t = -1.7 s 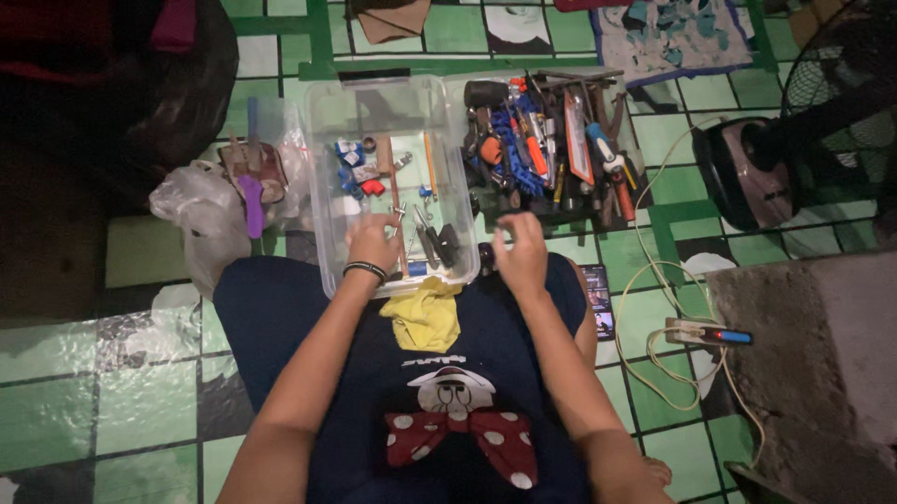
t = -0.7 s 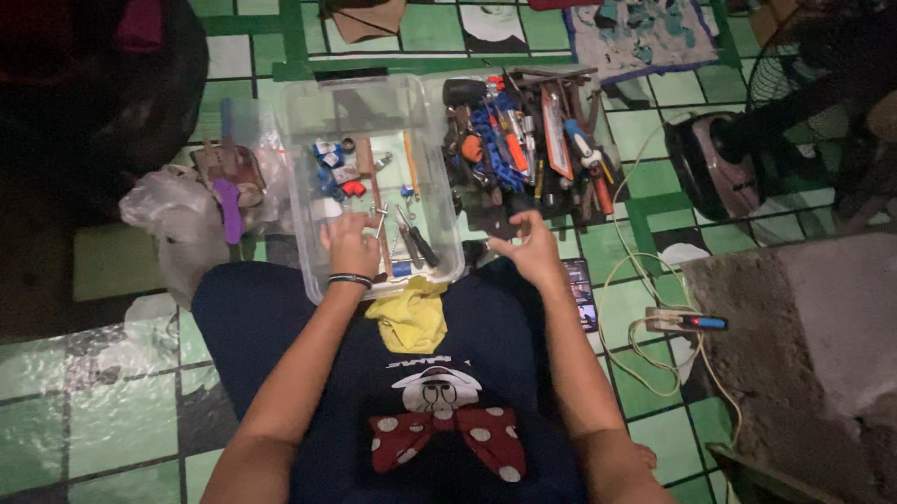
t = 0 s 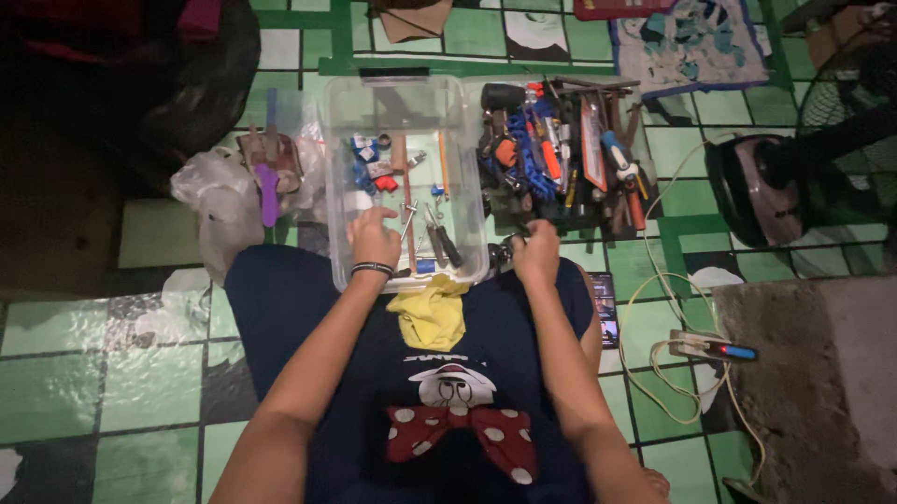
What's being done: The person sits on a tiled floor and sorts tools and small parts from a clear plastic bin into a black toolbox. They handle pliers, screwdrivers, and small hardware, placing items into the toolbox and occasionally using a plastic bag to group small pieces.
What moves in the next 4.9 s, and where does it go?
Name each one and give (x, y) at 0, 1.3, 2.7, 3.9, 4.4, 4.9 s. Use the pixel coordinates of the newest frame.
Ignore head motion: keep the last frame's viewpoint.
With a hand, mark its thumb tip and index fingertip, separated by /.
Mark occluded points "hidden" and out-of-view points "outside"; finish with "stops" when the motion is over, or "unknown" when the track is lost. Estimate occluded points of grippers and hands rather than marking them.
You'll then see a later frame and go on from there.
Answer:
small dark-handled knife: (435, 242) (435, 242) (435, 242) (413, 208) (245, 144) (250, 153)
left hand: (389, 233)/(393, 216) (388, 234)/(388, 218) (401, 242)/(401, 231) (415, 224)/(417, 219) (264, 175)/(261, 169) (295, 168)/(293, 151)
right hand: (512, 238)/(530, 224) (477, 187)/(484, 168) (446, 230)/(446, 212) (440, 247)/(437, 239) stops

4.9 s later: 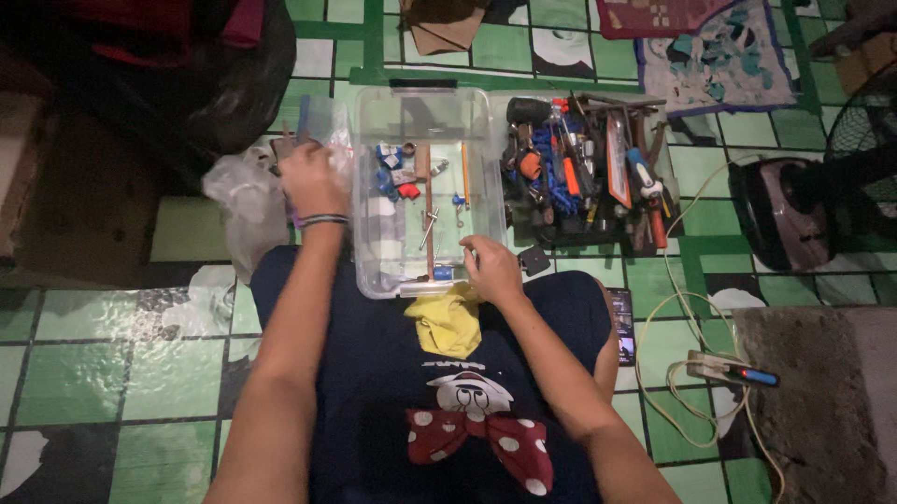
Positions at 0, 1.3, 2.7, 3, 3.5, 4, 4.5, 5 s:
metal T-shaped wrench: (429, 227) (454, 225) (514, 200) hidden hidden hidden hidden hidden
silver-white metal fitting: (402, 176) (402, 176) (402, 176) (402, 176) (402, 176) (409, 181) (415, 185) (421, 189)
left hand: (329, 169)/(330, 152) (443, 222)/(433, 223) (469, 254)/(462, 234) (460, 260)/(459, 249) (448, 247)/(451, 236) (410, 189)/(414, 164) (409, 192)/(408, 184) (416, 195)/(410, 177)
right hand: (467, 252)/(464, 243) (466, 222)/(472, 218) (522, 184)/(531, 172) (465, 262)/(468, 259) (462, 274)/(477, 279) (464, 270)/(478, 276) (466, 269)/(476, 276) (462, 268)/(472, 266)

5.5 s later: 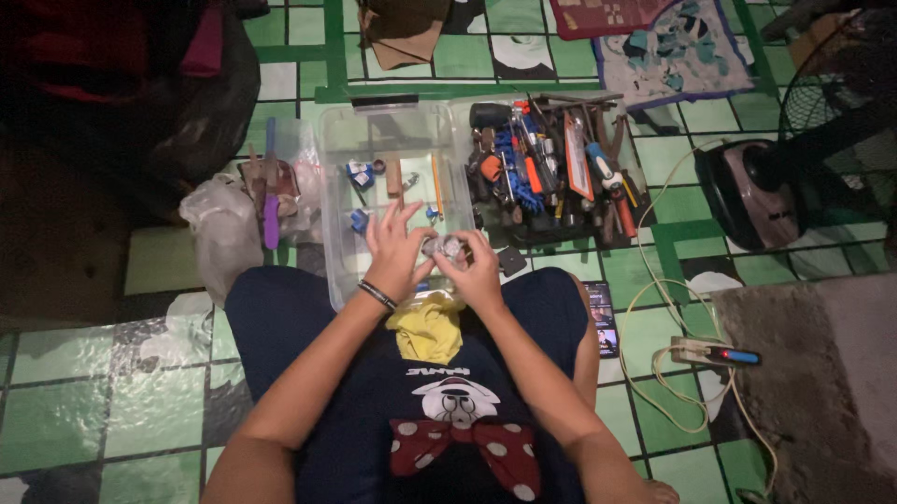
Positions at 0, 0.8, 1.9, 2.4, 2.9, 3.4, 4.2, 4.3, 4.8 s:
translucent white plastic bag: (223, 232) (206, 229) (410, 213) (408, 257) (408, 259) (403, 271) (411, 252) (412, 252) (416, 242)
silver-white metal fitting: (446, 248) (440, 264) (482, 237) (418, 224) (458, 219) (430, 243) (495, 199) stops
left hand: (432, 265)/(429, 232) (179, 216)/(163, 203) (386, 175)/(385, 164) (405, 282)/(410, 272) (407, 289)/(400, 281) (407, 286)/(409, 262) (382, 252)/(373, 236) (383, 235)/(376, 228) (376, 226)/(399, 212)
right hand: (438, 255)/(452, 236) (435, 274)/(447, 252) (478, 242)/(491, 227) (432, 213)/(420, 205) (462, 219)/(461, 209) (440, 241)/(433, 225) (511, 200)/(501, 188) (513, 197)/(502, 186) (501, 200)/(496, 190)

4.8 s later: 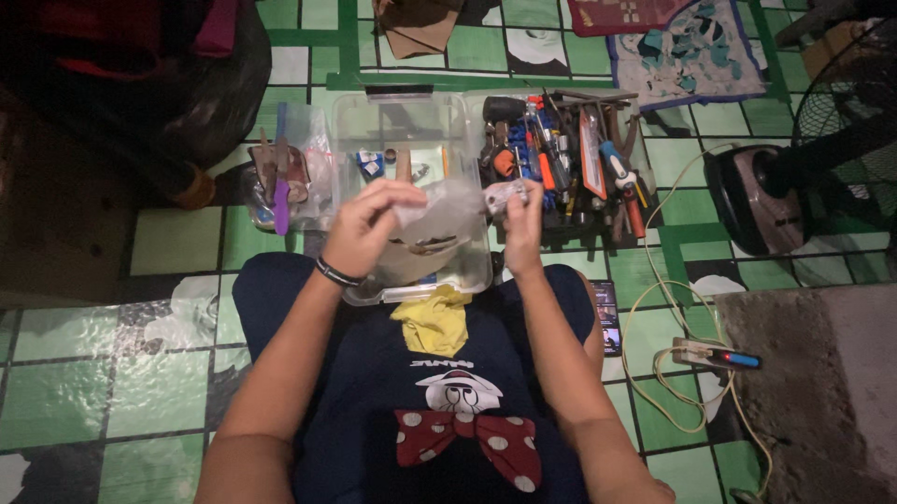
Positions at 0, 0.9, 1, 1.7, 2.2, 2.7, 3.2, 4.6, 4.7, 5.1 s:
translucent white plastic bag: (432, 231) (423, 253) (423, 253) (427, 250) (423, 246) (422, 248) (425, 249) (433, 256) stops
silver-white metal fitting: (507, 196) (432, 245) (430, 243) (430, 238) hidden hidden hidden hidden hidden hidden
blue pipe fitting: (369, 210) (369, 210) (369, 210) (369, 210) (369, 210) hidden hidden (424, 237) (422, 234) (439, 232)
left hand: (394, 214)/(417, 200) (424, 276)/(416, 251) (426, 271)/(420, 245) (424, 264)/(411, 258) (425, 250)/(423, 239) (386, 206)/(387, 197) (385, 209)/(384, 206) (426, 251)/(429, 228) (421, 249)/(428, 223) (418, 269)/(423, 234)
right hand: (516, 195)/(511, 184) (434, 259)/(437, 231) (428, 260)/(430, 228) (445, 254)/(444, 207) (437, 260)/(441, 222) (434, 262)/(452, 221) (438, 261)/(452, 221) (448, 247)/(458, 227) (447, 251)/(457, 231) (446, 243)/(452, 218)

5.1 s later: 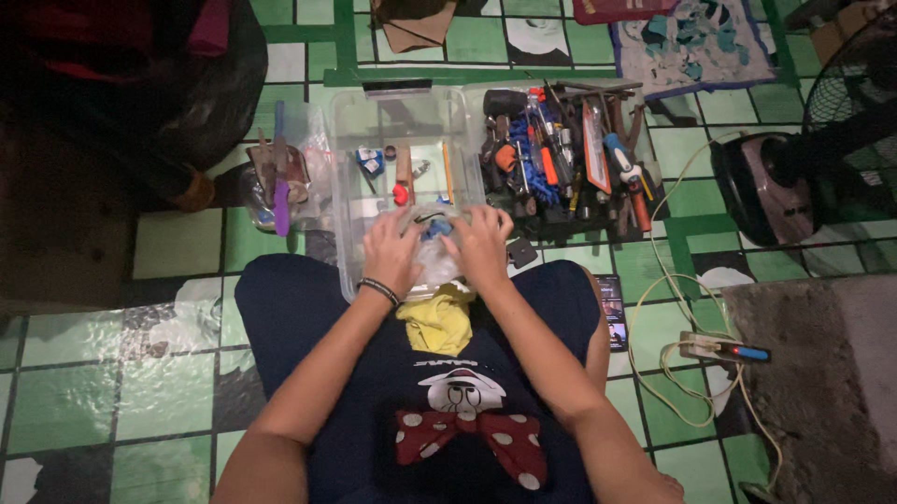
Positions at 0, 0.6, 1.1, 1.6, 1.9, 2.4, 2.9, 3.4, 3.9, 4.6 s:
red plastic cap: (401, 195) (401, 195) (401, 195) (391, 185) (430, 203) (454, 253) stops
left hand: (416, 268)/(421, 232) (417, 265)/(424, 255) (400, 196)/(404, 184) (404, 207)/(396, 196) (412, 231)/(433, 218) (389, 218)/(397, 201) (406, 213)/(404, 218) (405, 222)/(392, 211) (386, 212)/(403, 203) (426, 249)/(432, 236)
right hand: (444, 241)/(450, 216) (465, 250)/(456, 229) (460, 251)/(465, 221) (464, 251)/(471, 218) (460, 253)/(470, 218) (475, 260)/(470, 243) (469, 256)/(474, 243) (468, 256)/(460, 240) (468, 259)/(475, 212) (465, 260)/(472, 218)

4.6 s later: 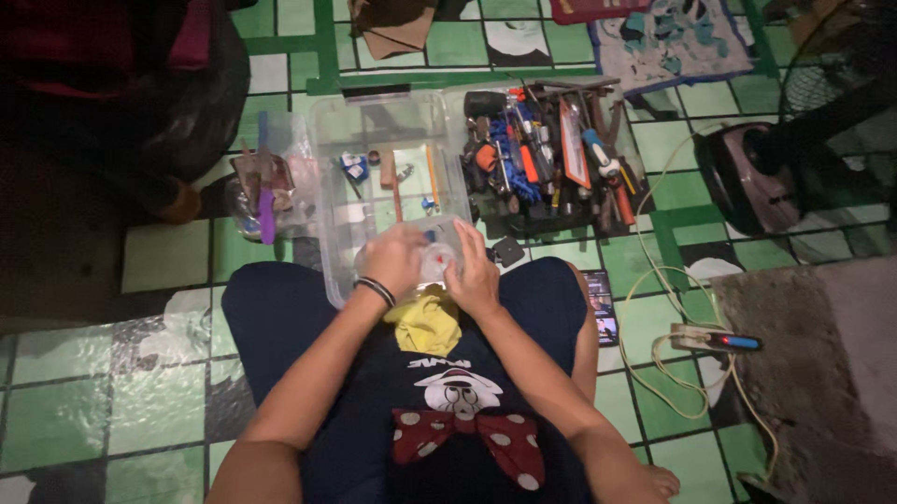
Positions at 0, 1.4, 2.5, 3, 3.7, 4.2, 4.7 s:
blue and white plastic piece: (355, 168) (435, 235) (429, 231) stops
small wooden block: (387, 169) (387, 169) (391, 163) (386, 170) (416, 248) stops
left hand: (415, 253)/(421, 240) (404, 250)/(421, 240) (404, 205)/(401, 177) (388, 209)/(393, 184) (375, 287)/(398, 268) (401, 260)/(402, 252) (399, 196)/(403, 187)

